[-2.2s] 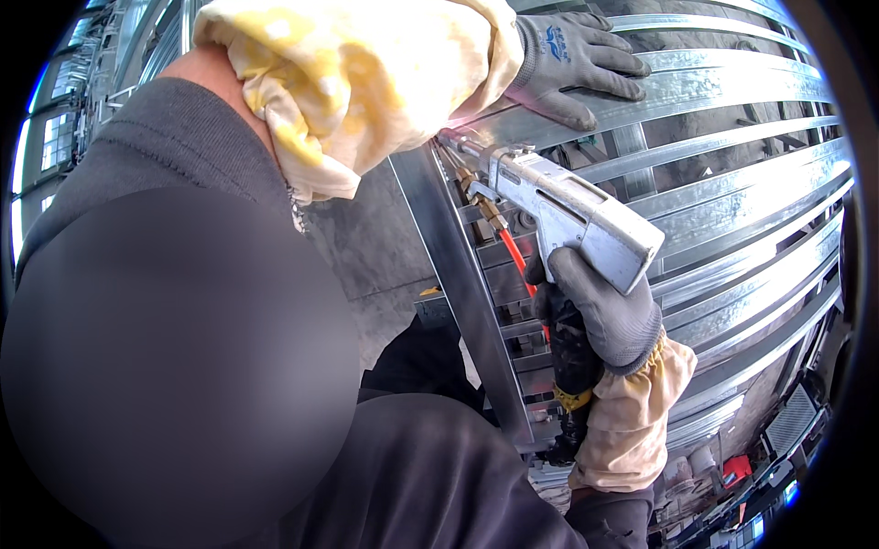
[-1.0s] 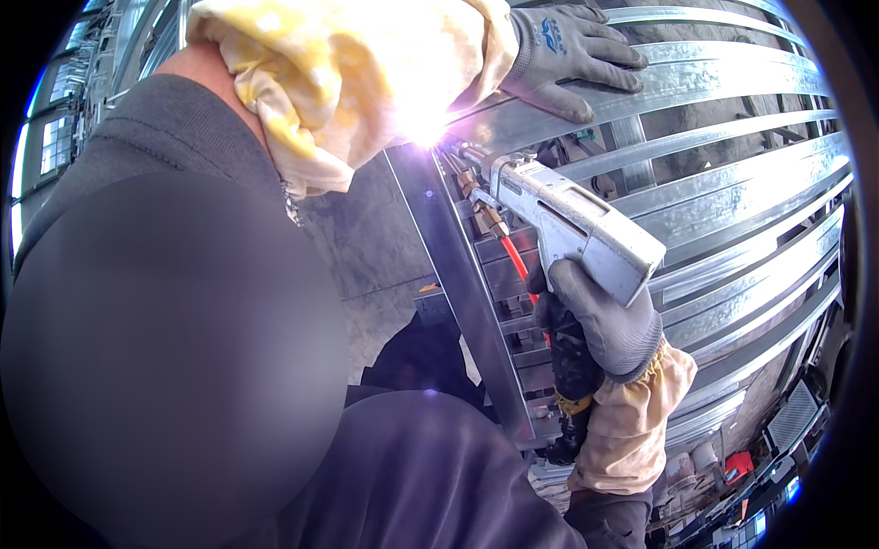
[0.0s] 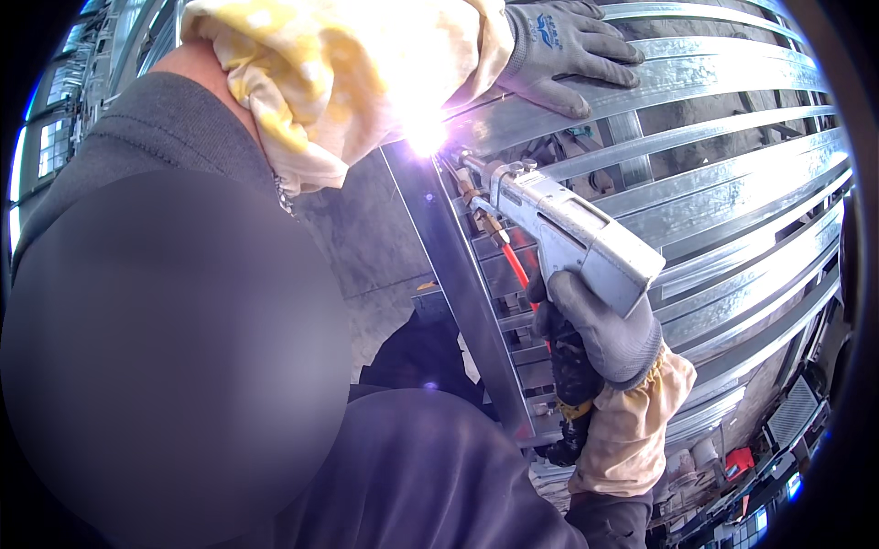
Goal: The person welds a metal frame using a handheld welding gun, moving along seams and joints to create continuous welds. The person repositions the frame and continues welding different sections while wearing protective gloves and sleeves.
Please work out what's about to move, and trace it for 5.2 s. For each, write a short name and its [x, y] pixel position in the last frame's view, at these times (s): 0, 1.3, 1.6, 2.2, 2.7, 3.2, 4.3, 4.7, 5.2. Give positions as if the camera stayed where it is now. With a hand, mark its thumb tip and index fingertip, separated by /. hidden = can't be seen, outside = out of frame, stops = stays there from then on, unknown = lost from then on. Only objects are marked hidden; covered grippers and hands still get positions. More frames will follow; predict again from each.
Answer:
silver handheld welding gun with cable: [571, 240] [573, 260] [574, 264] [574, 272] [575, 279] [575, 288] [583, 299] stops
right hand: [550, 274]/[544, 248] [548, 298]/[546, 266] [550, 305]/[548, 267] [548, 317]/[549, 280] [549, 324]/[550, 285] [550, 333]/[552, 293] [567, 329]/[556, 300] [570, 326]/[559, 300] [574, 329]/[561, 306]

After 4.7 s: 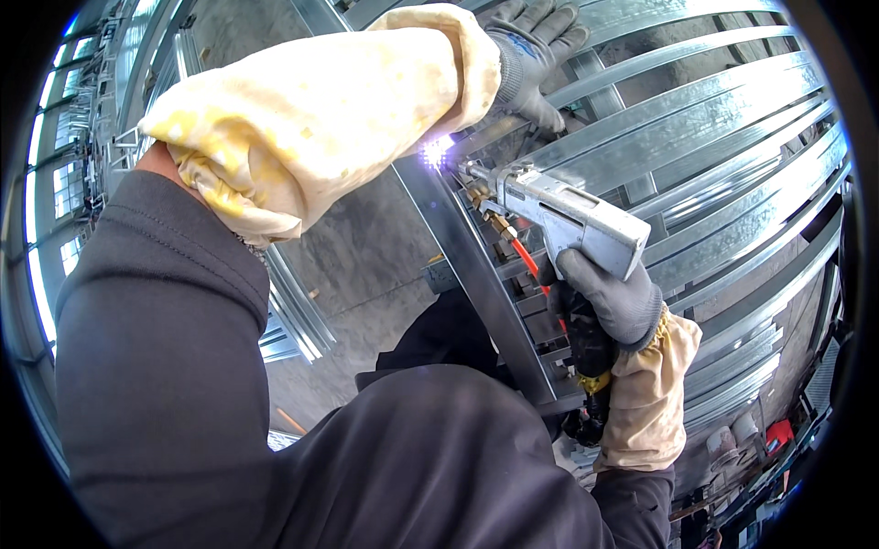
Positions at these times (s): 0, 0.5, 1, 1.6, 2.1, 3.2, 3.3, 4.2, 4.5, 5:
silver handheld welding gun with cable: [571, 224] [575, 228] [578, 234] [581, 245] [601, 320] [580, 272] [578, 273] [581, 282] [582, 286] [585, 294]
left hand: [562, 124]/[577, 33] [569, 123]/[520, 93] [571, 126]/[554, 77] [561, 126]/[567, 40] [577, 163]/[597, 57] unknown
right hand: [560, 254]/[549, 235] [563, 255]/[551, 240] [562, 267]/[552, 247] [566, 275]/[557, 249] [590, 353]/[585, 312] [561, 304]/[554, 271] [560, 307]/[553, 275] [564, 316]/[559, 278] [566, 322]/[558, 283] [569, 324]/[562, 306]

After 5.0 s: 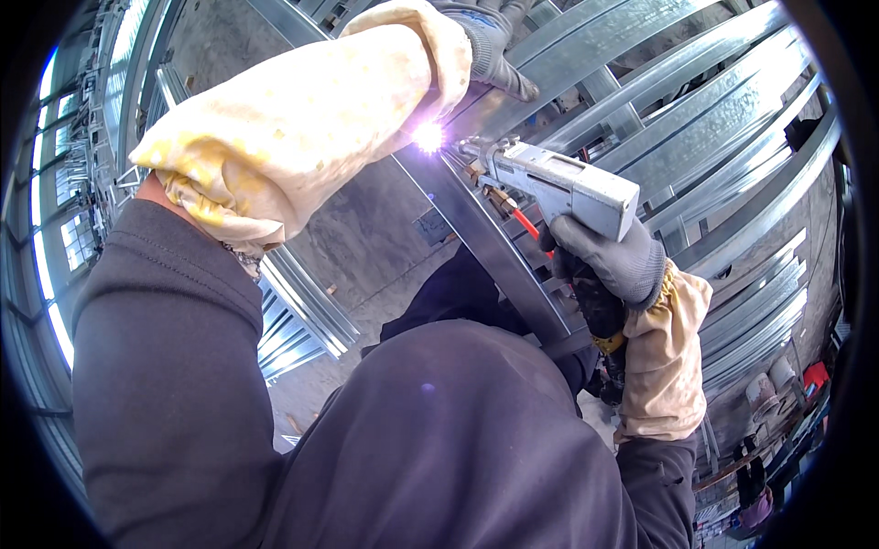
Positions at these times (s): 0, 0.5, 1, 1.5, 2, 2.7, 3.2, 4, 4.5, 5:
silver handheld welding gun with cable: [564, 191] [570, 198] [573, 204] [576, 212] [580, 218] [585, 228] [587, 234] [641, 281] [605, 301] [627, 340]
right hand: [552, 221]/[545, 212] [557, 227]/[548, 209] [558, 235]/[551, 219] [561, 242]/[553, 224] [565, 252]/[556, 231] [571, 260]/[561, 228] [572, 267]/[563, 244] [628, 310]/[621, 278] [588, 329]/[583, 300] [611, 367]/[612, 328]

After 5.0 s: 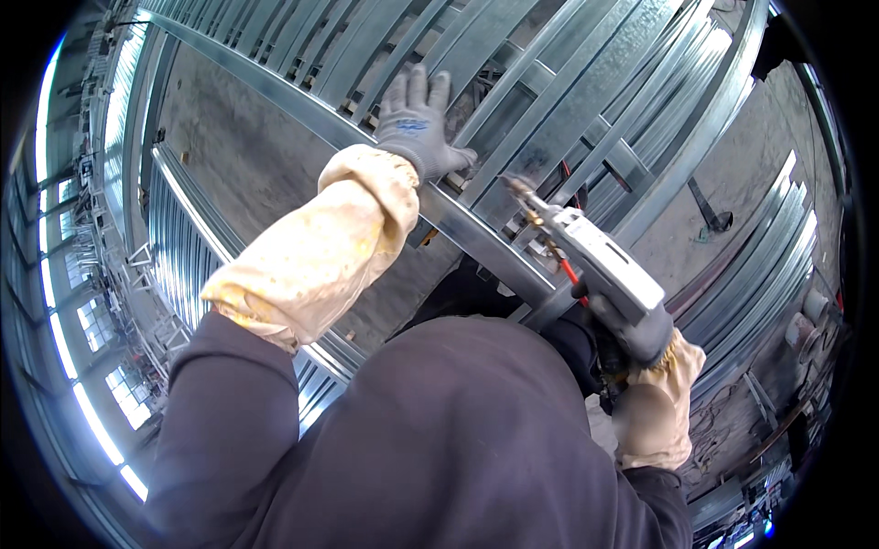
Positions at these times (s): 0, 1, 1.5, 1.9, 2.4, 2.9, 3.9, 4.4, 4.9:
silver handheld welding gun with cable: [602, 266] [745, 474] [705, 133] [578, 141] [546, 153] [530, 134] [524, 130] [526, 139] [526, 148]
left hand: [464, 151]/[442, 69] [578, 351]/[606, 301] [680, 479]/[694, 442] [683, 401]/[679, 380] [677, 346]/[677, 327] [688, 297]/[681, 285] [692, 288]/[677, 282] [694, 298]/[675, 298] [694, 306]/[675, 305]
right hand: [591, 295]/[585, 263] [700, 504]/[733, 425] [768, 268]/[726, 196] [590, 175]/[576, 173] [556, 175]/[547, 174] [548, 142]/[534, 151] [539, 145]/[535, 170] [541, 156]/[531, 168] [542, 163]/[528, 169]

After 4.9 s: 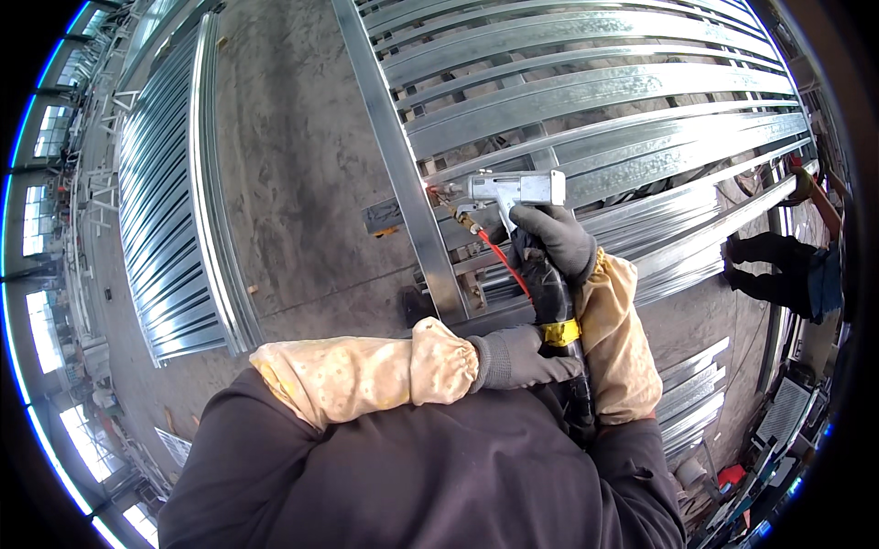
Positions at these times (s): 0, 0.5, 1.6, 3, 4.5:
silver handheld welding gun with cable: [515, 195] [592, 249] [547, 291] [533, 245] [535, 262]
left hand: [585, 368]/[567, 368] [474, 208]/[470, 162] [520, 230]/[557, 156] [508, 217]/[567, 170] [513, 214]/[568, 168]
right hand: [520, 211]/[506, 212] [591, 271]/[574, 265] [541, 318]/[538, 279] [534, 263]/[513, 259] [531, 283]/[513, 275]

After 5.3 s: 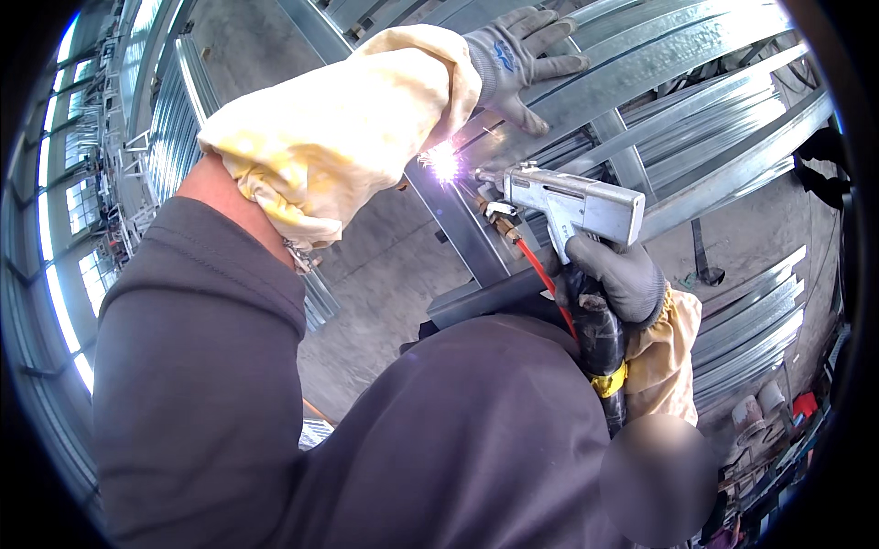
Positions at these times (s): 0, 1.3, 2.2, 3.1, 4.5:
silver handheld welding gun with cable: [571, 210] [581, 227] [585, 238] [606, 249] [599, 266]
right hand: [569, 239]/[553, 242] [581, 260]/[563, 249] [584, 274]/[565, 260] [601, 291]/[589, 244] [598, 302]/[583, 259]

